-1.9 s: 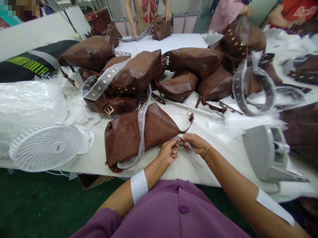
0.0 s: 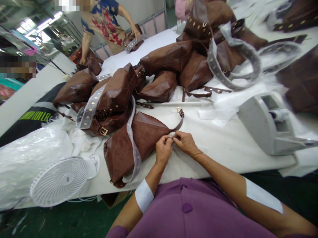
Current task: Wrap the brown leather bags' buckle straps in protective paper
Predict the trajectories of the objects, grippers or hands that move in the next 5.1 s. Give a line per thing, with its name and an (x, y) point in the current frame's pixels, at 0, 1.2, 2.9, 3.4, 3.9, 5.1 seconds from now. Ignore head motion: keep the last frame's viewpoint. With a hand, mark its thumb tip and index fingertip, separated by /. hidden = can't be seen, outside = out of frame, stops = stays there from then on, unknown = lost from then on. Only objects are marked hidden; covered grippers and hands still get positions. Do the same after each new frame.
brown leather bag with studded strap: (133, 144) (133, 144) (176, 138) (177, 144) (169, 127) hidden
small translucent protective sleeve: (172, 136) (176, 144) (213, 158) hidden hidden hidden
left hand: (171, 139)/(173, 138) (168, 147)/(171, 137) (120, 161)/(114, 152) (156, 125)/(157, 124) (156, 116)/(151, 94) unknown
right hand: (174, 138)/(175, 141) (172, 144)/(172, 142) (211, 148)/(209, 147) unknown

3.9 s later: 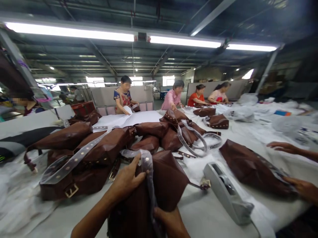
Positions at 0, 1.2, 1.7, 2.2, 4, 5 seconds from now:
brown leather bag with studded strap: (152, 188) hidden (179, 118) stops
brown leather bag with studded strap: (105, 148) (105, 148) (105, 148) (109, 146) (136, 169) (123, 193)

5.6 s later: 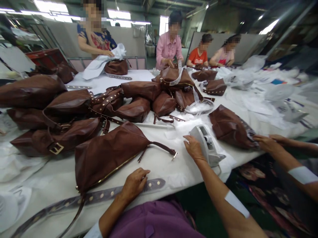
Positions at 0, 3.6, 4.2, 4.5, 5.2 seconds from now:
small translucent protective sleeve: hidden (119, 154) (145, 154) (197, 150) (162, 164)
left hand: (145, 176)/(150, 171) (118, 146)/(119, 150) (139, 153)/(138, 152) (144, 157)/(143, 153) (150, 153)/(149, 156)
right hand: (186, 140)/(182, 136) (121, 147)/(121, 143) (148, 145)/(151, 146) (192, 151)/(193, 151) (158, 165)/(160, 167)

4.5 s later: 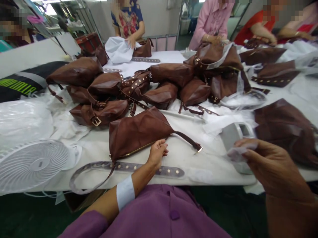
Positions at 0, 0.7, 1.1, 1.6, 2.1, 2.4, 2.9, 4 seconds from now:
small translucent protective sleeve: (239, 152) (186, 155) (186, 158) (183, 152) (183, 150) (182, 150) (183, 149) (176, 155)
left hand: (168, 144)/(166, 141) (173, 142)/(172, 144) (176, 139)/(173, 142) (178, 136)/(174, 140) (178, 133)/(175, 139) (177, 133)/(174, 138) (177, 136)/(175, 140) (173, 148)/(171, 149)
right hand: (231, 151)/(232, 152) (182, 156)/(183, 158) (182, 154)/(183, 158) (179, 150)/(184, 153) (179, 150)/(182, 150) (178, 148)/(182, 149) (179, 147)/(181, 147) (174, 144)/(175, 145)

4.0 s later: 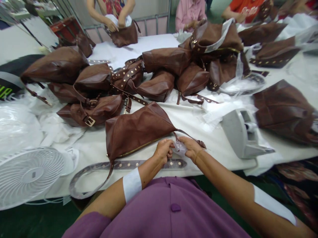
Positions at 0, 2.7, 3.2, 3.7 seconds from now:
small translucent protective sleeve: (179, 149) (176, 150) (176, 147) (174, 145)
right hand: (176, 138)/(177, 139) (173, 126)/(170, 126) (173, 124)/(171, 125) (170, 130)/(170, 130)

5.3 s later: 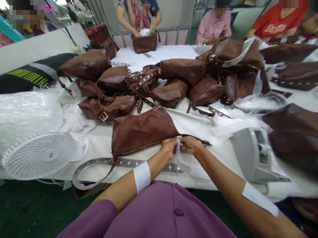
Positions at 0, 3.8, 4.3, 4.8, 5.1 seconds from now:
small translucent protective sleeve: (178, 151) hidden hidden (176, 144) (173, 150)

